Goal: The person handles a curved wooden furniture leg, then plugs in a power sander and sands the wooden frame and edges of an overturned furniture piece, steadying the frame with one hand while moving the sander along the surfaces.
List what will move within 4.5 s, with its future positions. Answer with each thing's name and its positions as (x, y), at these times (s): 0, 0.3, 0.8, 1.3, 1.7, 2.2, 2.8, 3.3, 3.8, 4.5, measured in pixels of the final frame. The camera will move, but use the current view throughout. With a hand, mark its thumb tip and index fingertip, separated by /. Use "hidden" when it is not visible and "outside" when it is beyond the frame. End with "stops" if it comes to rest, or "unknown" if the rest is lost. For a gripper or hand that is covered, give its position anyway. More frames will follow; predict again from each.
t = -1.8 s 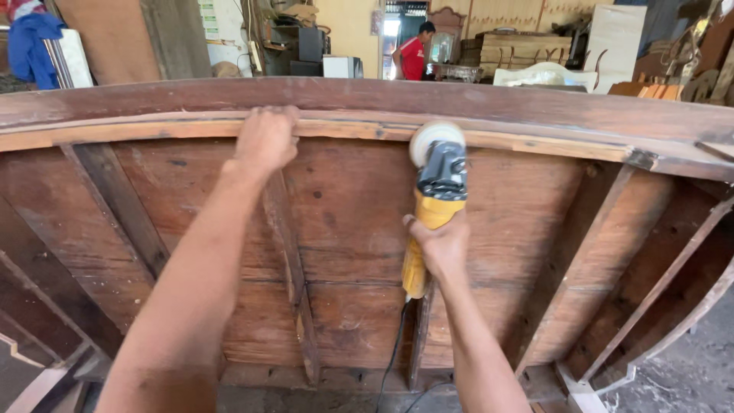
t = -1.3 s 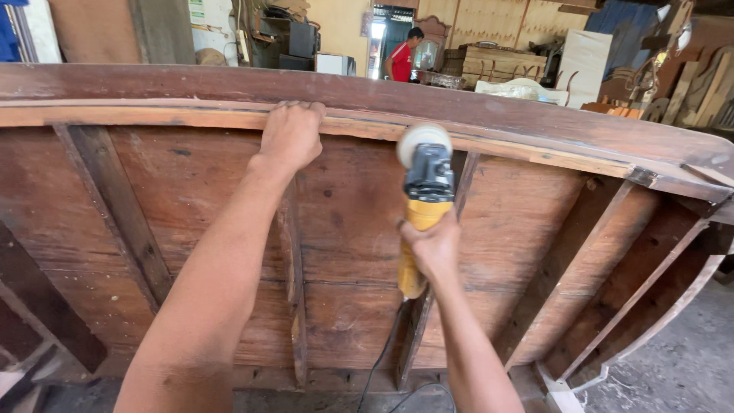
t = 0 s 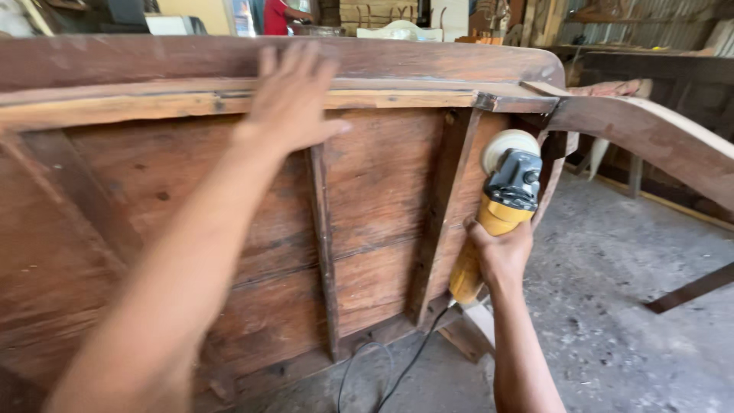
yellow corded disc sander: (500, 216) (510, 185) (508, 165) (507, 164) (504, 165) (507, 167) (512, 158) (505, 177) (507, 177) (527, 160)
left hand: (341, 132)/(326, 62) (375, 86)/(369, 95) (373, 81)/(373, 102) (379, 84)/(379, 102) (386, 85)/(385, 103) (384, 84)/(384, 99) (379, 81)/(376, 99) (379, 89)/(375, 99) (360, 108)/(354, 95) (358, 107)/(351, 95)
right hand: (470, 218)/(495, 202) (481, 193)/(508, 172) (482, 175)/(510, 153) (480, 173)/(509, 157) (477, 174)/(503, 155) (482, 176)/(508, 156) (483, 167)/(509, 149) (478, 182)/(506, 167) (486, 182)/(494, 168) (515, 162)/(515, 153)

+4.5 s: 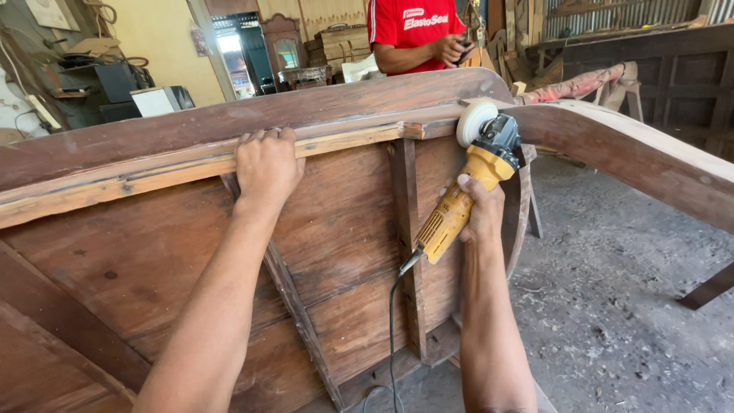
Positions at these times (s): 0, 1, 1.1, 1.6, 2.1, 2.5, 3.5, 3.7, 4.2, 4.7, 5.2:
yellow corded disc sander: (477, 177) (458, 187) (436, 197) (431, 196) (446, 256) (435, 376) outside (561, 412) (563, 292) (544, 230) (527, 212)
left hand: (297, 153)/(286, 144) (295, 149)/(287, 141) (295, 149)/(287, 143) (295, 147)/(291, 137) (298, 141)/(296, 140) (290, 175)/(292, 174) outside outside (450, 169)/(450, 147) (430, 140)/(436, 144) (424, 138)/(431, 136)
right hand: (464, 181)/(465, 171) (441, 192)/(443, 183) (419, 200)/(423, 187) (413, 204)/(420, 187) (425, 265)/(431, 250) (406, 388)/(421, 369) outside (529, 412)/outside (544, 292)/(553, 289) (530, 229)/(534, 220) (520, 201)/(520, 195)

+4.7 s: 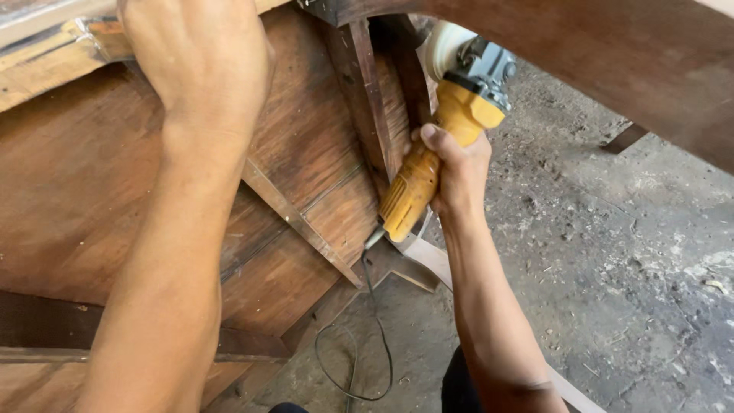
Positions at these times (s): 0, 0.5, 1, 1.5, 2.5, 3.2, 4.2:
yellow corded disc sander: (450, 128) (419, 106) (432, 125) (425, 127) (425, 125) (431, 125) (428, 147)
left hand: (203, 0)/(219, 8) outside outside outside stops
right hand: (428, 134)/(434, 114) (404, 91)/(405, 76) (419, 118)/(419, 101) (413, 122)/(414, 105) (416, 115)/(420, 96) (422, 116)/(427, 103) (415, 147)/(420, 137)

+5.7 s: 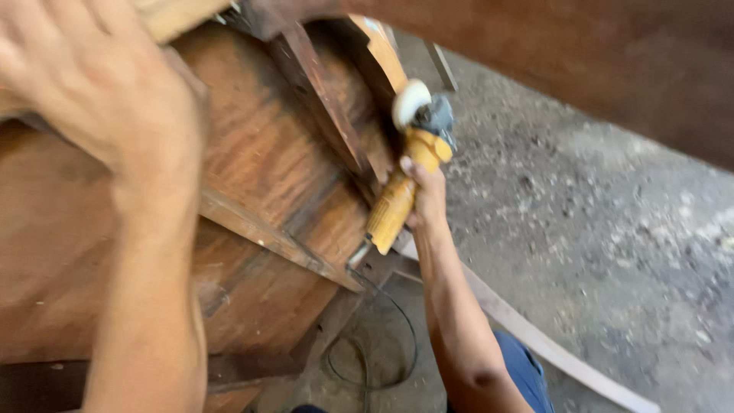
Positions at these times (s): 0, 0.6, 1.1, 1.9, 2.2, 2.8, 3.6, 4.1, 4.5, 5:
yellow corded disc sander: (414, 164) (432, 230) (418, 195) (405, 132) (411, 121) (396, 114) (426, 119) (455, 219) (419, 197) (416, 217)
left hand: (100, 50)/(104, 20) (156, 56)/(164, 71) (126, 39)/(121, 21) (133, 18)/(131, 15) (150, 6)/outside (153, 6)/outside outside unknown
right hand: (407, 164)/(408, 156) (427, 217)/(423, 213) (411, 189)/(410, 178) (398, 131)/(393, 121) (426, 119)/(392, 97) (416, 108)/(378, 83) (447, 125)/(411, 102) (453, 215)/(449, 204) (418, 192)/(413, 186) (417, 208)/(411, 203)

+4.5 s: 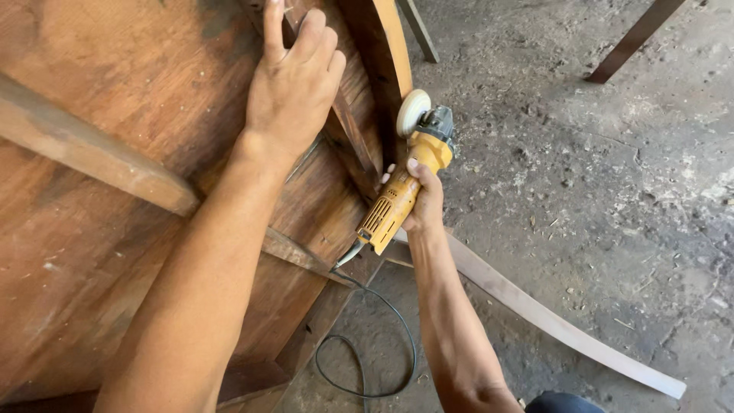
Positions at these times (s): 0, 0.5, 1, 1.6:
yellow corded disc sander: (413, 171) (409, 195) (426, 211) (418, 197)
right hand: (412, 164)/(404, 159) (410, 184)/(402, 180) (435, 203)/(422, 195) (423, 188)/(410, 176)

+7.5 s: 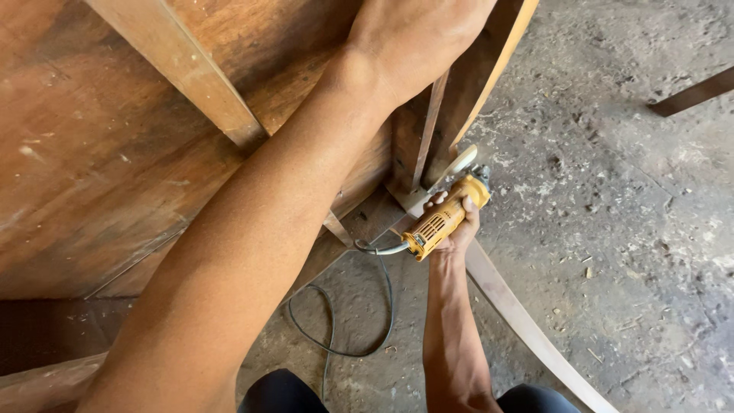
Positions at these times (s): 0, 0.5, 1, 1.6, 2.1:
yellow corded disc sander: (454, 204) (519, 196) (546, 215) (530, 236) (514, 229)
right hand: (471, 193)/(455, 178) (530, 185)/(511, 175) (545, 213)/(535, 204) (519, 229)/(515, 225) (508, 224)/(507, 229)

